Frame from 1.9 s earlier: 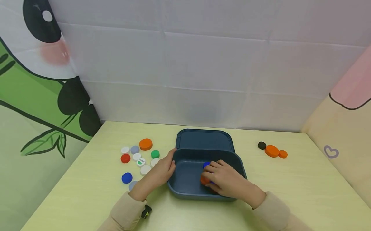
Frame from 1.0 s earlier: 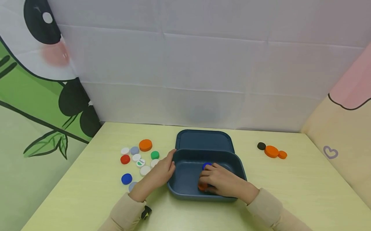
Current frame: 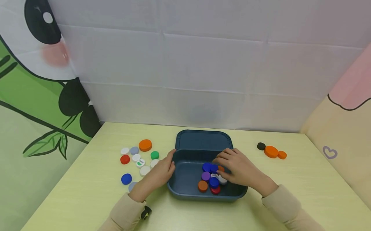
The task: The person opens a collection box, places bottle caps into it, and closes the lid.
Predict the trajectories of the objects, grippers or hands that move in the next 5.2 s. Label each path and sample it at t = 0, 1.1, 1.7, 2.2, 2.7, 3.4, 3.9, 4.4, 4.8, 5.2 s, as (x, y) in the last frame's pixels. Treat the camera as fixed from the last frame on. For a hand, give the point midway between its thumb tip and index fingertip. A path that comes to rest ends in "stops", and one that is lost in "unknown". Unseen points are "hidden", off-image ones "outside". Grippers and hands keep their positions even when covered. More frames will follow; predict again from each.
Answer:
large orange bottle cap: (271, 151) (271, 151) (268, 135) (268, 136) (270, 142) (262, 141) (236, 140) (213, 150) (205, 161) (203, 164)
left hand: (170, 156) (175, 149) (176, 148) (176, 148) (174, 151) (172, 153) (173, 151) (175, 148) stops
right hand: (210, 167) (254, 140) (260, 138) (260, 139) (263, 144) (255, 143) (230, 142) (207, 153) (199, 163) (196, 166)

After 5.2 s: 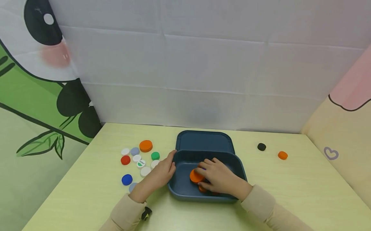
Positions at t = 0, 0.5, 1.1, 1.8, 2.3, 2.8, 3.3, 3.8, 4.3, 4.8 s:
black bottle cap: (261, 147) (261, 147) (261, 147) (261, 147) (261, 147) (262, 145) (261, 146) (262, 146) (262, 143) (247, 142)
right hand: (191, 177) (191, 178) (202, 168) (234, 146) (251, 144) (255, 144) (255, 145) (256, 145) (254, 143) (241, 144)

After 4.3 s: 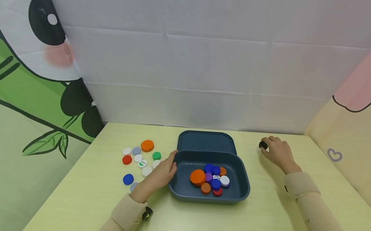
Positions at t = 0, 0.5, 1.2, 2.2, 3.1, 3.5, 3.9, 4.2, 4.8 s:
black bottle cap: (263, 145) (248, 144) (215, 160) (204, 169) stops
right hand: (256, 144) (242, 145) (208, 161) (197, 170) (215, 154) (231, 147) (251, 148) (266, 153) (276, 157)

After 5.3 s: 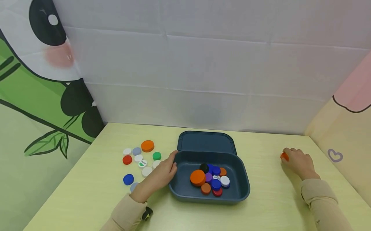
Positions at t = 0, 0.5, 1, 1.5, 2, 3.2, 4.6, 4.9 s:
small orange bottle cap: (285, 157) (278, 152) (256, 148) (231, 163) (227, 174) stops
left hand: (172, 157) (172, 157) (173, 157) (171, 159) (171, 159) (170, 159) (168, 159) (160, 160)
right hand: (276, 154) (270, 151) (249, 148) (224, 162) (220, 171) (220, 169) (232, 163) (232, 163)

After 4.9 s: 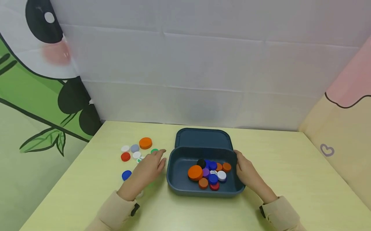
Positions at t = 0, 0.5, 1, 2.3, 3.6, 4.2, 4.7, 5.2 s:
light green bottle cap: hidden hidden (149, 181) (162, 156) (185, 169) stops
left hand: (161, 155) (152, 171) (146, 180) (158, 157) (181, 166) (182, 167) (171, 156) (155, 165)

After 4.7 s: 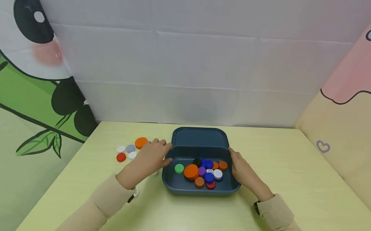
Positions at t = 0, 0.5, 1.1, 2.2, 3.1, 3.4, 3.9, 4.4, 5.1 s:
white bottle cap: (154, 171) (154, 171) (154, 171) (156, 154) (185, 162) stops
left hand: (166, 156) (151, 165) (151, 172) (152, 155) (181, 161) (181, 162) (181, 162) (175, 156) (144, 160)

